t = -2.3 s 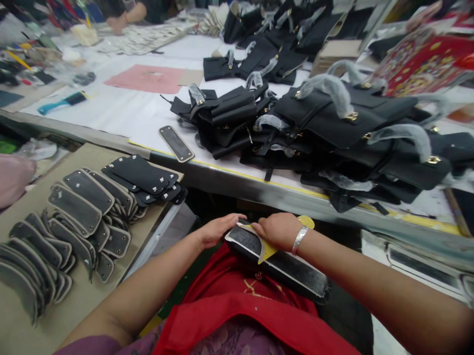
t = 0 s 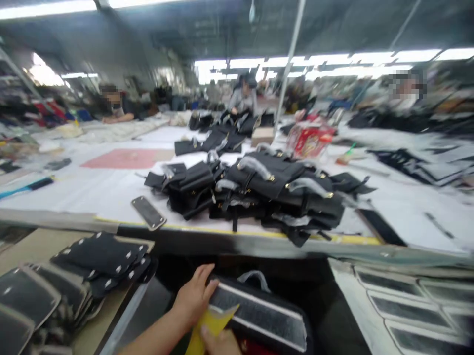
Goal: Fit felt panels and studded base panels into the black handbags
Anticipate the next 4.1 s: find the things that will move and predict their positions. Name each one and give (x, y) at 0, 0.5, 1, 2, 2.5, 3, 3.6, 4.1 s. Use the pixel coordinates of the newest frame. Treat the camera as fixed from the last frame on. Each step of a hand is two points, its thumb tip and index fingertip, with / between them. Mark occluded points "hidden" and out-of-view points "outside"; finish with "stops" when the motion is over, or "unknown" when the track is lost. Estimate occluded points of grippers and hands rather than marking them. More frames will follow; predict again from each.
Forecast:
black handbag: (259, 314) (259, 316) (259, 319) (258, 317) (260, 319) (262, 320) (253, 319) (249, 321)
yellow plastic scraper: hidden hidden (206, 304) outside hidden hidden hidden outside

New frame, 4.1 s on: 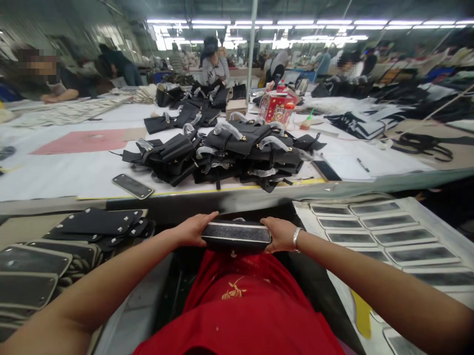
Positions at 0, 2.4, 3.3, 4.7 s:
black studded base panel: hidden (71, 239) (238, 231) (239, 232)
left hand: (206, 243)/(219, 213) (59, 260)/(59, 256) (209, 229)/(204, 235) (270, 250)/(269, 223)
right hand: (267, 251)/(261, 225) (280, 221)/(274, 215) (275, 232)/(282, 242) (274, 235)/(281, 244)

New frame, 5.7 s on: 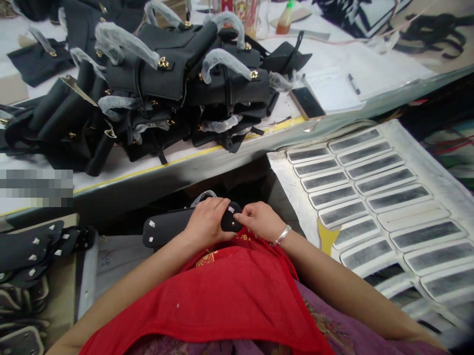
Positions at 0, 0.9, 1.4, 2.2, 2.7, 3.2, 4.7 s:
black handbag: (187, 235) (191, 236) (186, 233) (183, 219) (180, 217) (171, 235) (199, 238)
black studded base panel: (189, 224) (187, 224) (186, 223) (176, 222) (174, 222) (170, 227) (195, 222)
left hand: (233, 230)/(231, 203) (137, 228)/(137, 234) (139, 228)/(135, 238) (138, 229)/(134, 237) (139, 226)/(133, 236) (140, 227)/(132, 211) (182, 230)/(182, 210)
right hand: (236, 216)/(246, 225) (225, 214)/(238, 216) (223, 213)/(236, 216) (145, 245)/(138, 217) (145, 239)/(141, 216) (190, 210)/(191, 189) (210, 218)/(209, 202)

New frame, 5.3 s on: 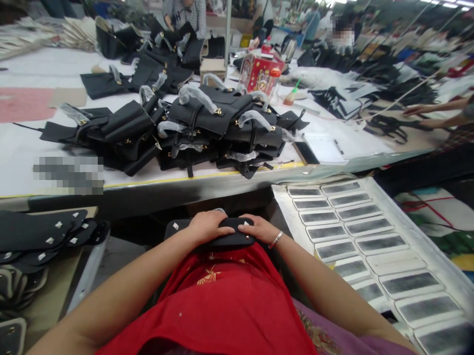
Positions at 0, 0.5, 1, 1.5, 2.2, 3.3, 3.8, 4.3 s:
black handbag: (218, 245) (209, 243) (205, 241) (218, 246) (204, 251) (211, 248) (209, 242) (208, 254)
black studded base panel: (213, 231) (211, 229) (205, 229) (218, 234) (204, 234) (211, 230) (209, 231) (208, 234)
left hand: (234, 230)/(226, 221) (202, 210)/(200, 214) (201, 214)/(197, 218) (215, 217)/(213, 219) (193, 226)/(193, 220) (170, 231)/(172, 220) (198, 244)/(203, 230) (195, 264)/(196, 241)
right hand: (239, 228)/(237, 223) (225, 223)/(228, 213) (215, 218)/(223, 219) (226, 222)/(232, 222) (212, 226)/(225, 216) (247, 227)/(245, 222) (205, 257)/(202, 235) (233, 258)/(226, 240)

